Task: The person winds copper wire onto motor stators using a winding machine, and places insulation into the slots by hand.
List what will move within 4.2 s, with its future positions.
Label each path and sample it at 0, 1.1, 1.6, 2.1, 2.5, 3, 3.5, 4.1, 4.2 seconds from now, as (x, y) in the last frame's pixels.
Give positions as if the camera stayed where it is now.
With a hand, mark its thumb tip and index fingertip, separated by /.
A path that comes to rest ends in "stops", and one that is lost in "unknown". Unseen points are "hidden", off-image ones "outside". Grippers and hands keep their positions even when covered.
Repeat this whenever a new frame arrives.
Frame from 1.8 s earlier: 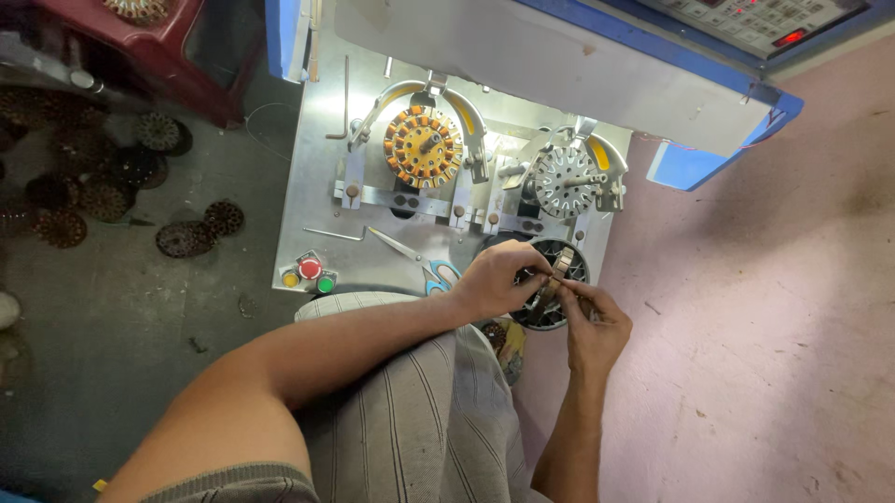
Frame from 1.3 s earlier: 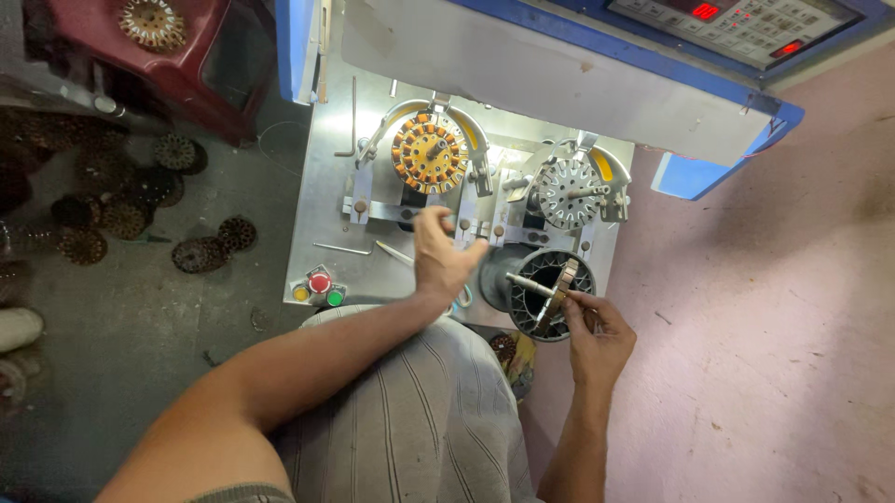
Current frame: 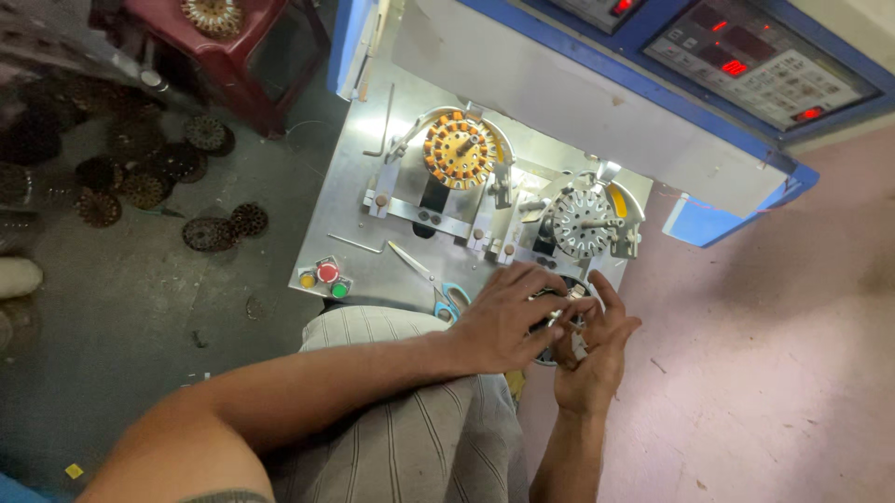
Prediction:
white insulation paper piece: hidden (548, 315) (563, 339) (582, 359) (592, 327) (583, 335) hidden hidden hidden
left hand: (553, 327)/(564, 303) (537, 311)/(538, 310) (553, 344)/(552, 333) (577, 374)/(580, 356) (562, 378)/(608, 296) (561, 380)/(603, 307) (563, 327)/(566, 318) stops
right hand: (647, 320)/(596, 277) (542, 325)/(550, 319) (569, 348)/(573, 343) (582, 362)/(588, 354) (595, 336)/(602, 327) (584, 341)/(594, 328) (580, 339)/(586, 329) stops

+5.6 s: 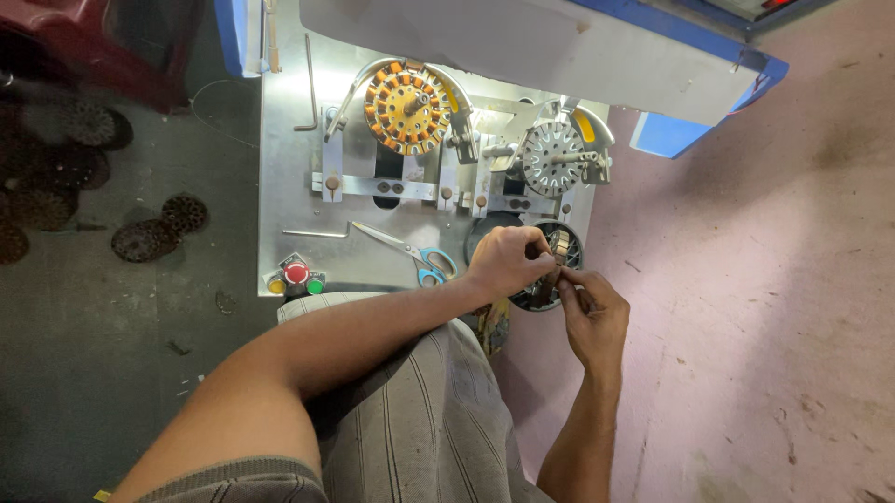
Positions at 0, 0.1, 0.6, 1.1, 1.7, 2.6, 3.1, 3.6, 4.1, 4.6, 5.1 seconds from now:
white insulation paper piece: hidden hidden hidden hidden hidden hidden hidden hidden (551, 265) (557, 255) (562, 285)
left hand: (550, 260)/(542, 256) (547, 257)/(543, 254) (560, 259)/(556, 255) (561, 260)/(557, 258) (554, 261)/(548, 257) (544, 333)/(575, 323) (553, 340)/(571, 325) (557, 333)/(579, 341) (560, 256)/(567, 244) (545, 270)/(547, 255) (555, 294)/(550, 282)
right hand: (562, 283)/(562, 270) (562, 284)/(561, 269) (570, 292)/(576, 271) (575, 297)/(578, 273) (572, 267)/(572, 263) (626, 282)/(566, 271) (603, 279)/(564, 277) (576, 281)/(551, 261) (560, 280)/(572, 266) (563, 256)/(567, 249) (563, 288)/(568, 281)

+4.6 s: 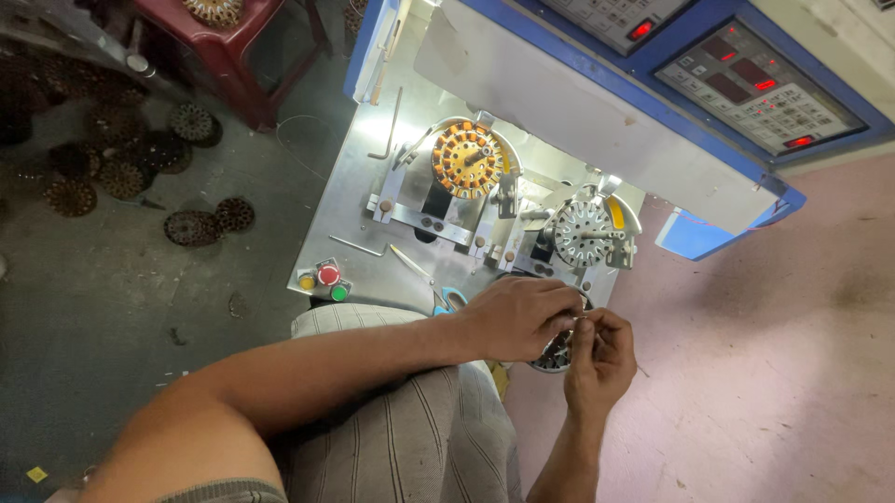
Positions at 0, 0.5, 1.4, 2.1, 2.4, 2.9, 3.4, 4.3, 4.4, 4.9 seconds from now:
bare steel stator with shaft: (562, 330) (562, 330) (570, 350) (576, 347) (572, 346) (586, 348) (593, 341) stops
white insulation paper piece: (579, 316) (578, 348) (582, 340) (573, 352) hidden hidden hidden hidden hidden hidden
left hand: (567, 324)/(571, 311) (572, 352)/(569, 339) (548, 388)/(594, 316) (556, 369)/(584, 327) (556, 344)/(562, 336) (572, 349)/(583, 341) (609, 381)/(607, 370) (604, 352)/(607, 350) (607, 363)/(609, 357) (596, 355)/(593, 351)
right hand: (584, 321)/(589, 316) (578, 353)/(584, 348) (585, 347)/(592, 338) (574, 365)/(594, 348) (573, 355)/(580, 347) (622, 365)/(601, 341) (633, 385)/(606, 360) (603, 369)/(612, 367) (610, 373)/(616, 369) (602, 378)/(613, 375)

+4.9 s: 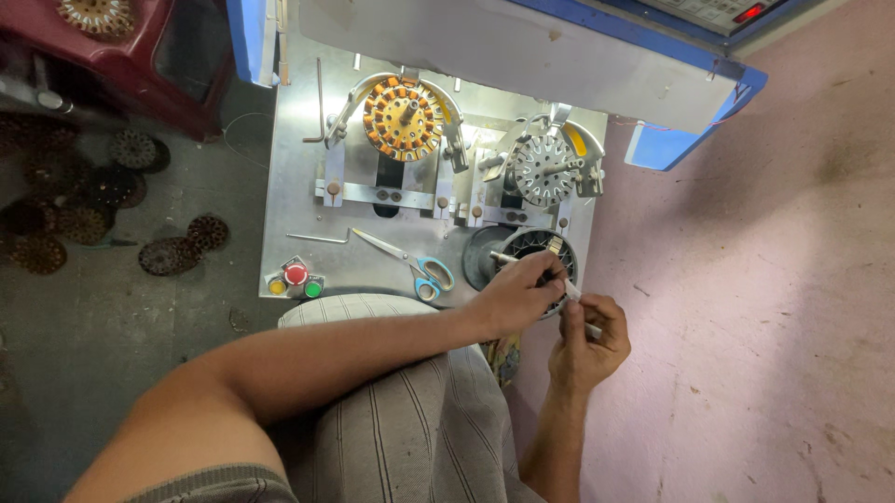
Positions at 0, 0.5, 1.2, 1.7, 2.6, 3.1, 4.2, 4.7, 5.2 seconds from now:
bare steel stator with shaft: (547, 265) (547, 265) (537, 280) (534, 282) (536, 274) (534, 261) stops
white insulation paper piece: (572, 291) (571, 298) (552, 273) hidden hidden hidden hidden hidden hidden
left hand: (561, 283)/(559, 280) (566, 299)/(564, 291) (528, 330)/(561, 235) (521, 327)/(554, 250) (467, 237)/(453, 215) (421, 184)/(362, 128) (412, 156)/(362, 80) (422, 163)/(387, 79) (496, 276)/(508, 250)
right hand: (573, 304)/(584, 299) (574, 304)/(581, 299) (554, 280)/(561, 272) (544, 289)/(555, 273) (573, 286)/(560, 282) outside outside/(590, 445) (547, 284)/(534, 253) (550, 229)/(515, 206)

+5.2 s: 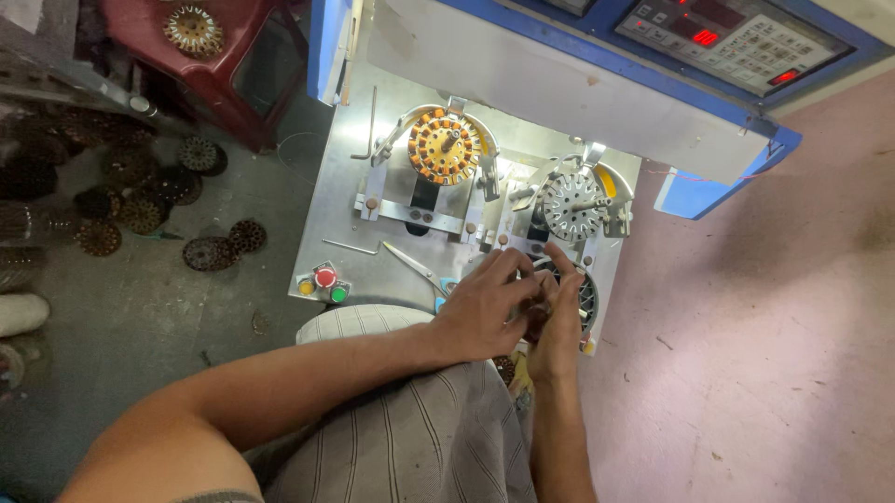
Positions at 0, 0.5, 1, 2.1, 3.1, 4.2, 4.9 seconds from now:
bare steel stator with shaft: (555, 298) (555, 298) (555, 298) (566, 305) (567, 306) hidden (577, 298)
white insulation paper piece: hidden hidden hidden hidden hidden (609, 307) (603, 326)
left hand: (525, 314)/(539, 290) (564, 320)/(564, 309) (575, 328)/(573, 316) (559, 348)/(590, 255) (557, 300)/(563, 289) (602, 305)/(596, 296) (592, 329)/(588, 319)
right hand: (582, 274)/(548, 247) (573, 329)/(580, 321) (579, 336)/(587, 328) (582, 314)/(589, 305) (576, 315)/(583, 306) (626, 324)/(613, 312) (608, 332)/(610, 328)

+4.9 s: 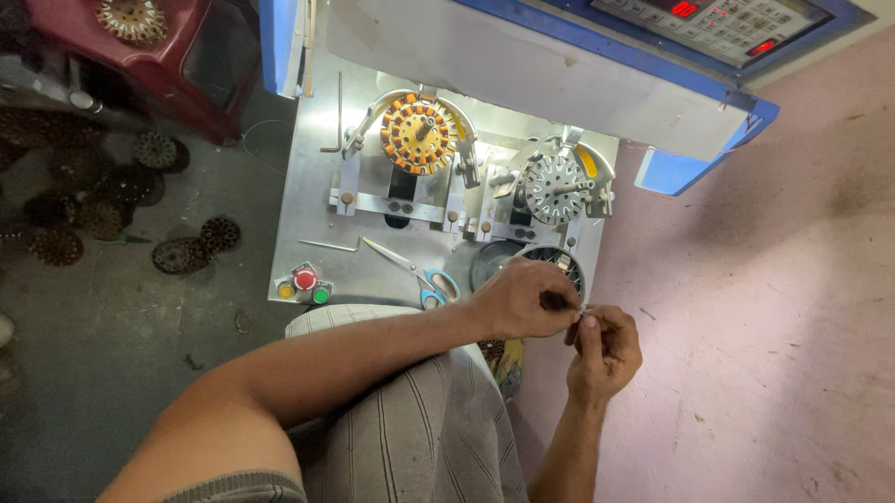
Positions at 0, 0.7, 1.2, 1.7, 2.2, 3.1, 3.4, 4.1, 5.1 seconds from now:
white insulation paper piece: (583, 312) (564, 286) (560, 290) (557, 294) hidden hidden hidden hidden hidden
left hand: (573, 315)/(568, 305) (539, 341)/(571, 253) (534, 345)/(567, 264) (537, 291)/(542, 282) (536, 291)/(539, 283) (544, 287)/(540, 283) (545, 279)/(547, 274) (540, 364)/(549, 361) (561, 318)/(563, 307)
right hand: (589, 316)/(591, 312) (567, 295)/(574, 286) (558, 298)/(563, 290) (562, 302)/(566, 294) (556, 301)/(560, 291) (540, 310)/(555, 299) (556, 304)/(564, 296) (612, 327)/(558, 305) (575, 327)/(581, 322)

